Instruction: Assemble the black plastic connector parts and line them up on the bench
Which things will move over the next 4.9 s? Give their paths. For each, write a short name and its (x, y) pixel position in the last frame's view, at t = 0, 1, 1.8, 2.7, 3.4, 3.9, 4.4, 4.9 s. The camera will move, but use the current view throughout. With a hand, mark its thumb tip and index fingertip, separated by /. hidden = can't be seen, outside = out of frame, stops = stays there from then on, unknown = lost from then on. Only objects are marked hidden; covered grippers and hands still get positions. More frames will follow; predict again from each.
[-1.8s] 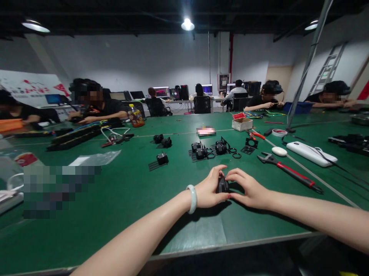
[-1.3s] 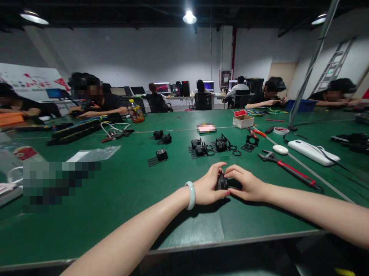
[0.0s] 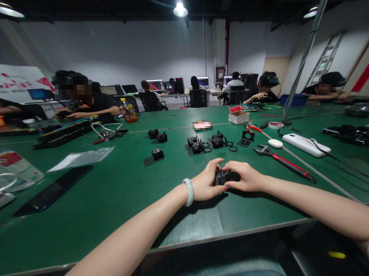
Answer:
right hand: (228, 186)/(223, 175) (231, 179)/(230, 179) (227, 183)/(224, 172) (228, 185)/(224, 174) stops

